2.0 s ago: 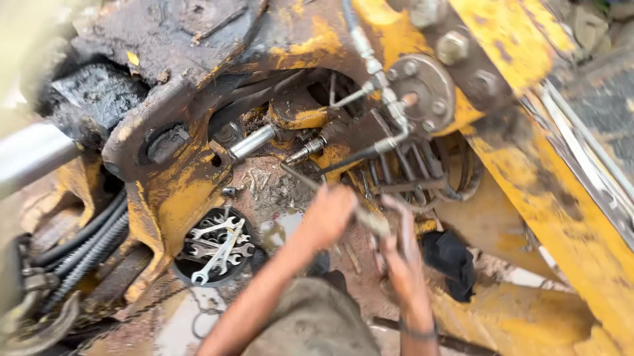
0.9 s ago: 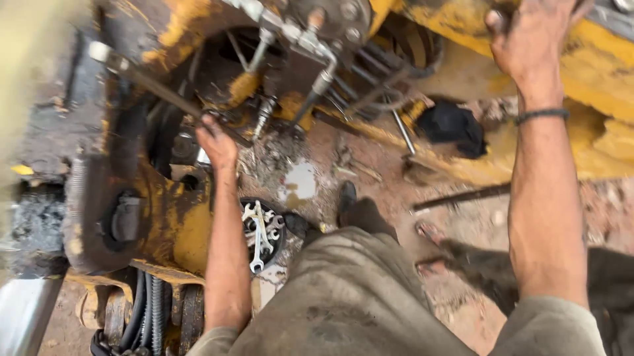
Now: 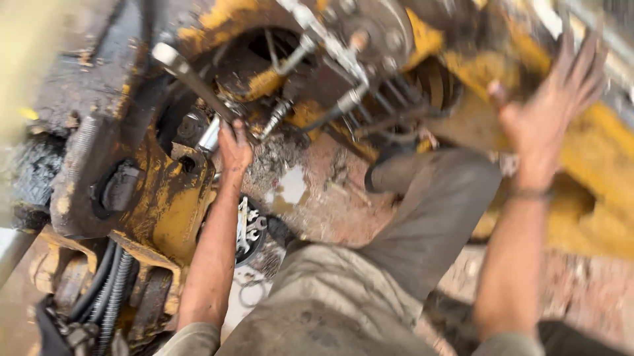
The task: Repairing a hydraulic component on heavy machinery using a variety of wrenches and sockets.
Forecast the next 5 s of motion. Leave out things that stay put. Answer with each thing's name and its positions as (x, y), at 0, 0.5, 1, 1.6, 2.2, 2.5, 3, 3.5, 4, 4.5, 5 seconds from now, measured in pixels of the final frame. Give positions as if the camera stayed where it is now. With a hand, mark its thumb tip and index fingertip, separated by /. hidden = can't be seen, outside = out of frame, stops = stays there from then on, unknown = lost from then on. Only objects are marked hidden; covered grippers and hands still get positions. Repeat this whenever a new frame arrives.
long L-shaped socket wrench: (206, 95) (188, 103) (171, 104) (330, 185) (321, 195) (321, 193) (317, 185) (224, 104) (336, 192) (331, 203) (311, 212)
left hand: (238, 121)/(232, 116) (233, 131)/(251, 122) (239, 131)/(250, 133) (262, 154)/(257, 150) (275, 149)/(264, 140) (270, 143)/(263, 136) (269, 137)/(261, 126) (262, 131)/(266, 133) (288, 167)/(291, 167) (251, 161)/(262, 167) (226, 237)/(239, 238)
right hand: (484, 91)/(555, 47) (173, 111)/(182, 82) (181, 107)/(185, 92) (408, 201)/(400, 203) (379, 236)/(371, 232) (384, 247)/(374, 244) (397, 223)/(384, 222) (200, 97)/(207, 67) (363, 200)/(376, 191) (445, 215)/(433, 219) (362, 168)/(359, 156)

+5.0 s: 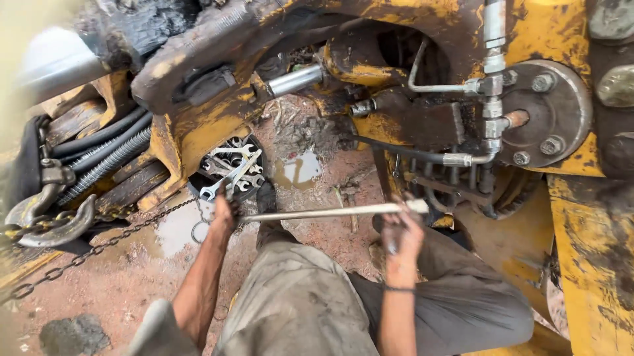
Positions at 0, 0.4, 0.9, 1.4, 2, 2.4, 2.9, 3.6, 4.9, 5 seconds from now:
long L-shaped socket wrench: (322, 213) (250, 182) (238, 161) (256, 175) (261, 179) (261, 169) (257, 169) (250, 168) (261, 147) (262, 145)
left hand: (221, 181)/(232, 190) (138, 212)/(161, 215) (143, 192)/(154, 194) (160, 196)/(177, 201) (193, 207)/(194, 203) (194, 193)/(200, 187) (180, 201)/(188, 196) (179, 220)/(198, 228) (187, 216)/(188, 205) (205, 230)/(190, 205)
right hand: (401, 208)/(404, 195) (308, 143)/(304, 141) (306, 128)/(303, 124) (311, 129)/(310, 125) (314, 133)/(305, 133) (319, 134)/(310, 134) (318, 133)/(309, 135) (315, 129)/(308, 132) (258, 149)/(248, 150) (264, 141)/(252, 144)

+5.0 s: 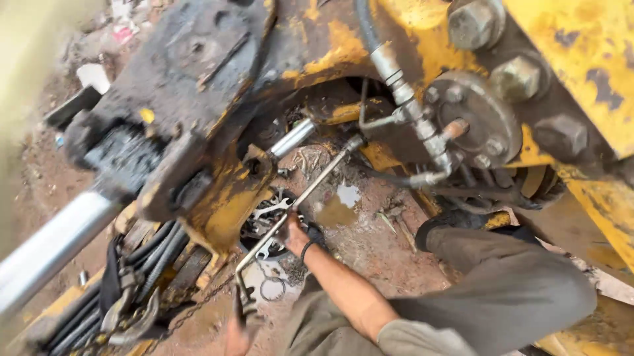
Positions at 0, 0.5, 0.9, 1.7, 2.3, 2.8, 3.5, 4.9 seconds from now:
long L-shaped socket wrench: (290, 212) (293, 212) (292, 216) (287, 232) (273, 224) (303, 231) (288, 226) (296, 222)
left hand: (254, 306)/(239, 284) (235, 264)/(232, 269) (222, 258)/(231, 260) (204, 250)/(216, 255) (203, 281)/(193, 262) (261, 302)/(257, 304) (240, 284)/(240, 284) (242, 283)/(251, 286)
right hand: (292, 206)/(282, 212) (295, 205)/(281, 211) (290, 212)/(287, 217) (288, 216)/(288, 220) (272, 215)/(266, 219) (295, 236)/(291, 235) (290, 221)/(287, 216) (303, 211)/(298, 211)

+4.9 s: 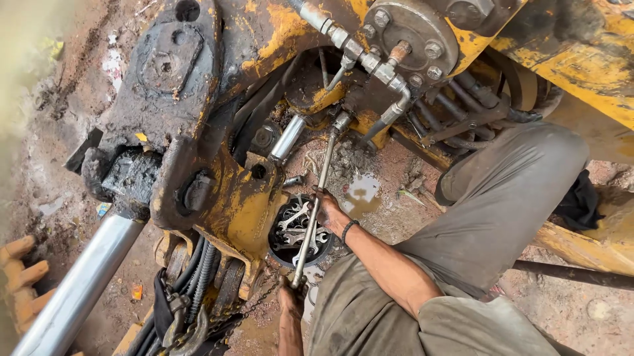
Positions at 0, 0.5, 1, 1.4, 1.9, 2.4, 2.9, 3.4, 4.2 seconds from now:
long L-shaped socket wrench: (316, 206) (301, 201) (305, 205) (302, 205) (309, 211) (304, 211) (329, 221) outside (619, 112)
left hand: (281, 276)/(289, 277) (271, 275)/(280, 270) (268, 280)/(277, 275) (287, 294)/(271, 283) (236, 265)/(246, 268) (223, 275)/(241, 271) (218, 296)/(244, 286) (386, 135)/(360, 118) (379, 125)/(371, 114)
right hand: (318, 192)/(314, 193) (306, 187)/(305, 186) (312, 184)/(310, 184) (312, 183)/(307, 183) (313, 185)/(308, 187) (305, 193)/(305, 194) (334, 192)/(340, 214) outside/(607, 140) outside/(633, 130)

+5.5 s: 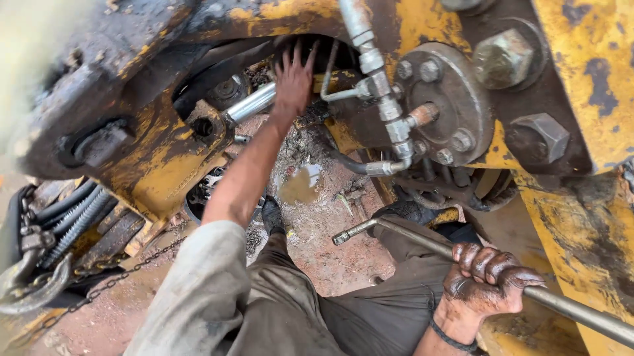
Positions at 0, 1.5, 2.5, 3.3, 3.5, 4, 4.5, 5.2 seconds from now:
long L-shaped socket wrench: (475, 265) (457, 259) (486, 267) (519, 303) (517, 299) (508, 284) (515, 293) (481, 269)
threaded metal hydraulic fitting: hidden hidden (297, 195) (361, 232) (346, 219) (424, 309) (354, 263) (503, 330)
left hand: (298, 95)/(312, 54) (309, 112)/(314, 111) (278, 196)/(295, 192) (348, 271)/(382, 237) (324, 265)/(352, 219) (421, 320)/(438, 308) (357, 264)/(376, 270) outside
right hand: (539, 275)/(490, 290) (498, 245)/(459, 266) (486, 250)/(476, 265) (546, 286)/(502, 298) (536, 279)/(503, 291) (513, 263)/(484, 278) (519, 271)/(490, 284) (489, 247)/(476, 255)

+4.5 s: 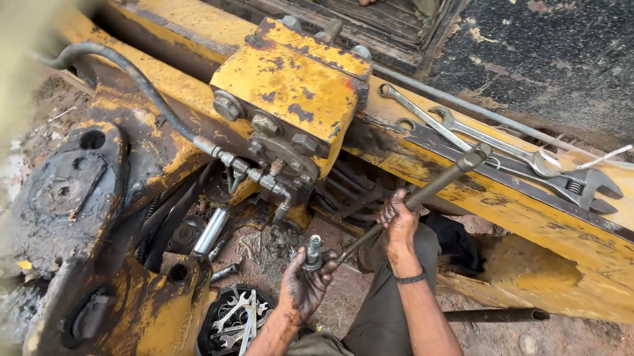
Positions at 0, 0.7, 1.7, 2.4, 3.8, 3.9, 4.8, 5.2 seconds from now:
long L-shaped socket wrench: (411, 203) (396, 206) (384, 208) (369, 202) (376, 216) (374, 214) (366, 229) (355, 237)
threaded metal hydraulic fitting: (313, 256) (315, 193) hidden (408, 11) (408, 11) (408, 11) hidden hidden
short black hydraulic hose: (278, 220) hidden hidden (282, 203) (284, 208) (280, 206) (285, 208) (277, 211)
left hand: (301, 247)/(320, 245) (321, 198)/(318, 178) (423, 5)/outside (276, 245)/(272, 239) (266, 195)/(254, 197) (269, 195)/(254, 195) (268, 194)/(267, 198) (258, 234)/(258, 236)
right hand: (400, 188)/(397, 208) (388, 190)/(386, 200) (385, 186)/(385, 203) (365, 183)/(368, 208) (375, 192)/(374, 217) (376, 192)/(374, 218) (364, 203)/(366, 227) (352, 213)/(357, 231)

